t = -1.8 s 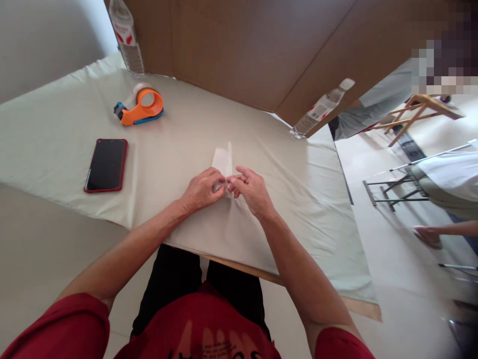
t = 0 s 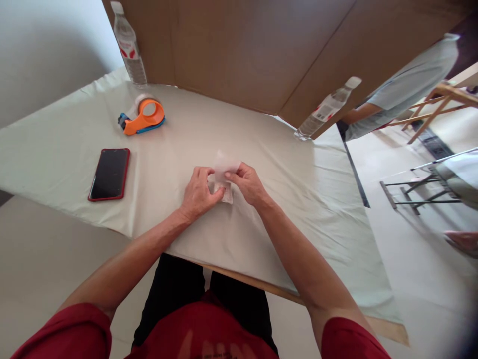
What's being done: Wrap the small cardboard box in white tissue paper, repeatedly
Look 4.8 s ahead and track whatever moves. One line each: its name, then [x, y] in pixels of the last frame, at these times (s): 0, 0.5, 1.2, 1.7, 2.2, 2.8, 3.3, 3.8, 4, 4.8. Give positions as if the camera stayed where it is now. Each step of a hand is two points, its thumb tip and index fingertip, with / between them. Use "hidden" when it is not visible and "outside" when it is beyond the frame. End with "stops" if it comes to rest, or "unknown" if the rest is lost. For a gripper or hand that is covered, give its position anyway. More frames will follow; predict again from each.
white tissue paper: [223, 179] [225, 182] [222, 197] [223, 189] [220, 187] [220, 187] [222, 187] [221, 190] stops
left hand: [220, 189]/[215, 173] [222, 187]/[220, 179] [219, 189]/[219, 187] [212, 200]/[223, 177] [217, 186]/[214, 178] [216, 185]/[213, 184] [216, 185]/[213, 184] [217, 191]/[215, 186] [217, 193]/[215, 187] [218, 195]/[218, 189]
right hand: [224, 174]/[224, 170] [228, 179]/[231, 180] [224, 205]/[220, 195] [227, 192]/[223, 185] [223, 181]/[222, 186] [225, 178]/[221, 183] [239, 178]/[235, 177] [230, 185]/[223, 189] [228, 184]/[221, 190] [225, 184]/[224, 188]

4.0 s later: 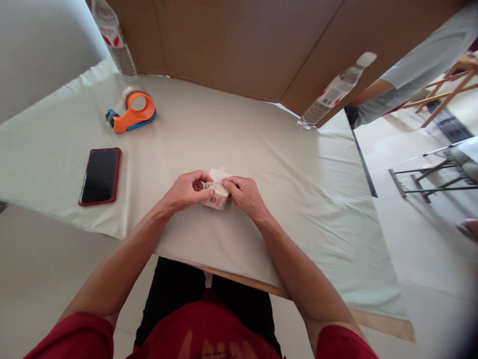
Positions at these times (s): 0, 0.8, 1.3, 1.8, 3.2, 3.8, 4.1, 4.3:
left hand: [212, 192]/[211, 185] [214, 194]/[215, 187] [214, 195]/[213, 188] [213, 195]/[214, 190] [213, 195]/[214, 192] [214, 194]/[214, 192] [214, 191]/[213, 187] [214, 190]/[211, 168]
right hand: [225, 182]/[218, 188] [221, 182]/[221, 186] [220, 183]/[221, 188] [219, 183]/[219, 190] [230, 177]/[229, 181] [220, 181]/[222, 184] [221, 183]/[219, 187] [223, 182]/[221, 189]

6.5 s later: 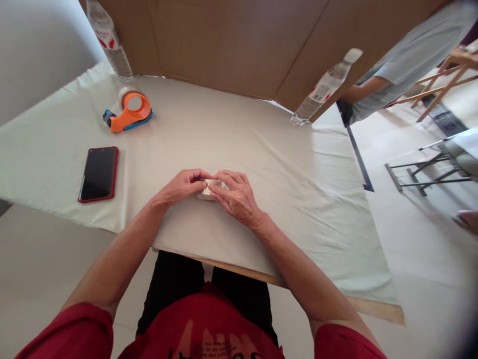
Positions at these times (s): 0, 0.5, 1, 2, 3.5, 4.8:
left hand: [209, 186]/[214, 181] [210, 186]/[214, 182] [209, 185]/[213, 182] [207, 183]/[211, 175] [201, 180]/[208, 173] [204, 187]/[214, 178]
right hand: [212, 192]/[210, 189] [225, 187]/[218, 184] [211, 192]/[208, 188] [221, 190]/[216, 181] [220, 189]/[218, 187] [214, 183]/[215, 186]

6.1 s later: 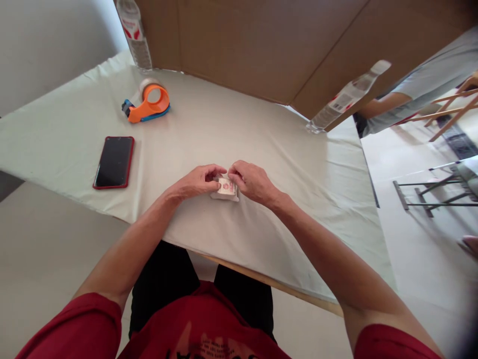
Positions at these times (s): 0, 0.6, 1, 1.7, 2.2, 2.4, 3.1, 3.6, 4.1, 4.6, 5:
white tissue paper: [226, 188] [227, 187] [228, 181] [224, 185] [229, 182] [231, 179] [233, 180] [231, 170] [237, 166] [233, 173] [228, 180]
small cardboard box: [226, 187] [227, 190] [224, 196] [220, 199] [222, 197] [221, 193] [220, 193] [226, 183] stops
left hand: [220, 186]/[227, 175] [225, 188]/[224, 155] [223, 178]/[220, 166] [215, 176]/[226, 165] [212, 169]/[224, 160] [215, 170]/[221, 159] [225, 183]/[219, 161] [200, 164]/[201, 165] [218, 175]/[221, 167] [216, 176]/[218, 175] [225, 200]/[228, 163]
right hand: [231, 174]/[229, 178] [239, 161]/[237, 167] [240, 150]/[238, 155] [233, 171]/[237, 179] [243, 166]/[240, 174] [254, 165]/[249, 171] [238, 160]/[230, 168] [255, 162]/[250, 168] [237, 182]/[241, 168] [233, 227]/[227, 224] [229, 192]/[228, 173]

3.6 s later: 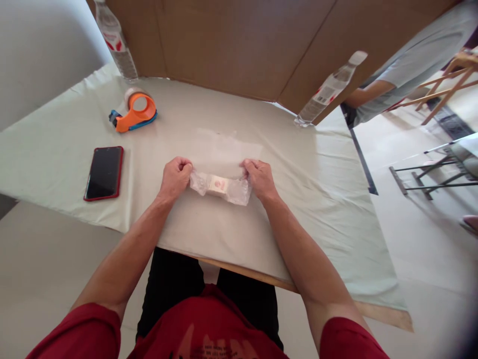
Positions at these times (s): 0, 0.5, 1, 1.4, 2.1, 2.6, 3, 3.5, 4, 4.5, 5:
white tissue paper: [221, 171] [225, 166] [221, 174] [218, 182] stops
small cardboard box: [217, 184] [218, 183] [218, 185] [217, 185] [279, 185] stops
left hand: [190, 167]/[190, 168] [207, 177]/[210, 169] [205, 178]/[208, 177] [217, 201]/[218, 164] [220, 205]/[219, 173] [220, 207]/[218, 173] [219, 198]/[218, 172] [215, 194]/[215, 172] stops
right hand: [244, 161]/[240, 168] [226, 182]/[230, 168] [225, 227]/[220, 225] [220, 192]/[218, 174] [227, 186]/[223, 171] [229, 178]/[229, 166] [228, 178]/[227, 166] [226, 176]/[226, 165] stops

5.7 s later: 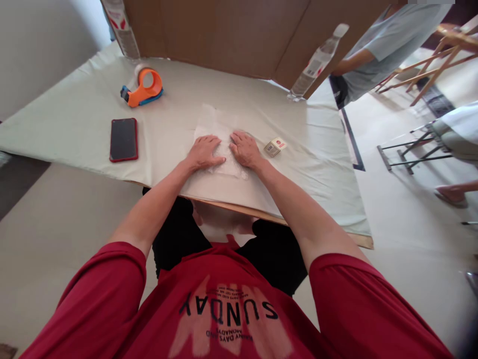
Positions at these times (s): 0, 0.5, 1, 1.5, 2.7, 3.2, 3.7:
small cardboard box: [276, 148] [276, 148] [272, 146] [228, 146] stops
left hand: [222, 159]/[221, 143] [223, 163]/[221, 145] [224, 164]/[221, 147] [216, 157]/[216, 135] [210, 161]/[216, 152] [214, 163]/[217, 165] [217, 150]/[219, 143]
right hand: [230, 144]/[229, 135] [231, 146]/[229, 136] [267, 146]/[272, 135] [228, 153]/[221, 135] [226, 156]/[222, 141] [235, 164]/[232, 140] [235, 143]/[235, 146]

